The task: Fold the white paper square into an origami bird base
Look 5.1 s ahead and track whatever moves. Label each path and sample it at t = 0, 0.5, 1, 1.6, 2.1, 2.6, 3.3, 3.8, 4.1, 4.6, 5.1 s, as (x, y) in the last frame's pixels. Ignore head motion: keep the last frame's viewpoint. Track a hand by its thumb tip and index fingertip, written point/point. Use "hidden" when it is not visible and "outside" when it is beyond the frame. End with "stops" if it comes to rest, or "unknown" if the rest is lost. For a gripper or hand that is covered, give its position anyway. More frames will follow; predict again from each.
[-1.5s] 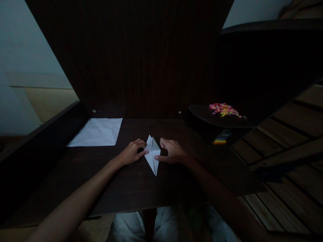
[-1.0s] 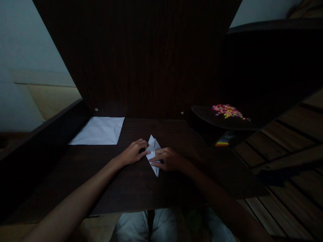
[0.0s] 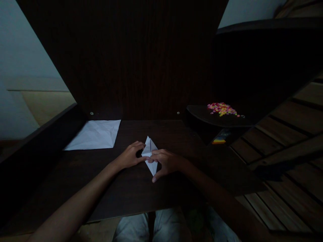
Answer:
left hand: (149, 158)/(147, 153) (149, 157)/(149, 153) (149, 154)/(146, 157) (149, 154)/(143, 158) (151, 156)/(149, 157) (153, 155)/(152, 155) stops
right hand: (154, 184)/(149, 164) (154, 152)/(156, 151) (153, 156)/(157, 156) (152, 156)/(158, 156) (152, 156)/(157, 155) (154, 154)/(157, 156) (153, 153)/(154, 153) (151, 152)/(153, 151) stops

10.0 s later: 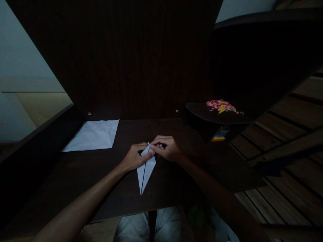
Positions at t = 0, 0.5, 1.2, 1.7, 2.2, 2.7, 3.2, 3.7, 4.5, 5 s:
left hand: (155, 153)/(153, 155) (156, 154)/(152, 157) (156, 153)/(154, 154) (156, 154)/(154, 156) (155, 152)/(153, 156) (151, 147)/(148, 147) (151, 147)/(150, 148) (152, 148)/(150, 149) (150, 145)/(149, 145) (151, 147)/(151, 148)

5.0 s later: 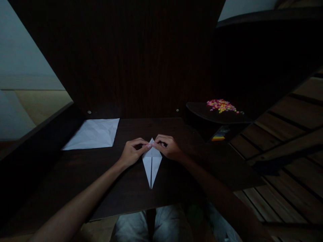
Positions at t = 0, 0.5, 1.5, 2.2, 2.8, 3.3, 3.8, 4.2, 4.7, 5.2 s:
white folded origami paper: (152, 159) (154, 159) (153, 158) (154, 156) (151, 152) (151, 152) (151, 152) (151, 152) (151, 145) (152, 141)
left hand: (152, 146)/(152, 147) (153, 151)/(153, 150) (151, 150)/(150, 152) (150, 154)/(146, 156) (146, 149)/(145, 151) (147, 149)/(145, 152) (146, 149)/(144, 151) (147, 150)/(144, 152) (145, 144)/(145, 145) (148, 143)/(144, 136)
right hand: (152, 145)/(154, 148) (154, 144)/(153, 145) (154, 142)/(153, 143) (154, 143)/(153, 144) (153, 150)/(158, 151) (153, 150)/(159, 152) (153, 150)/(159, 152) (152, 151)/(157, 153) (154, 142)/(157, 143) (156, 140)/(161, 133)

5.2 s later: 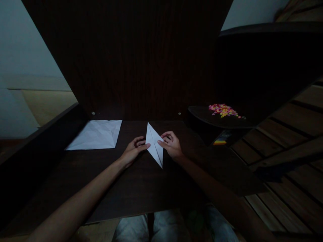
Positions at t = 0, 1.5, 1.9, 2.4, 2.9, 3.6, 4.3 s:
white folded origami paper: (154, 144) (154, 136) (156, 139) (150, 140) (151, 142) (152, 144) (153, 149)
left hand: (150, 145)/(146, 138) (146, 145)/(143, 135) (145, 147)/(144, 139) (148, 143)/(144, 134) (149, 143)/(145, 135) (149, 144)/(148, 140) (153, 149)/(154, 148)
right hand: (158, 142)/(164, 136) (156, 144)/(158, 140) (156, 146)/(157, 140) (157, 143)/(158, 140) (156, 141)/(158, 135) (157, 143)/(158, 134) (155, 149)/(159, 139)

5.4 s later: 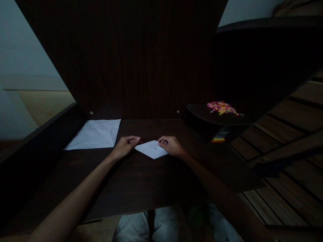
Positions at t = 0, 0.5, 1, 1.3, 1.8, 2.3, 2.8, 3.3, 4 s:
white folded origami paper: (153, 149) (154, 149) (151, 150) (150, 152) (151, 153) (150, 153) (149, 153) (149, 154) (151, 157)
left hand: (141, 137)/(141, 140) (141, 149)/(140, 143) (141, 147)/(141, 142) (148, 149)/(150, 145) (147, 148)/(150, 143) (146, 148)/(149, 147) (141, 151)/(149, 151) (144, 153)/(146, 154) (148, 158)/(150, 153)
right hand: (159, 144)/(157, 144) (157, 144)/(156, 144) (153, 147)/(152, 143) (151, 149)/(150, 146) (152, 149)/(149, 145) (153, 149)/(150, 147) (158, 152)/(153, 153) (153, 155)/(151, 148) (154, 152)/(149, 146)

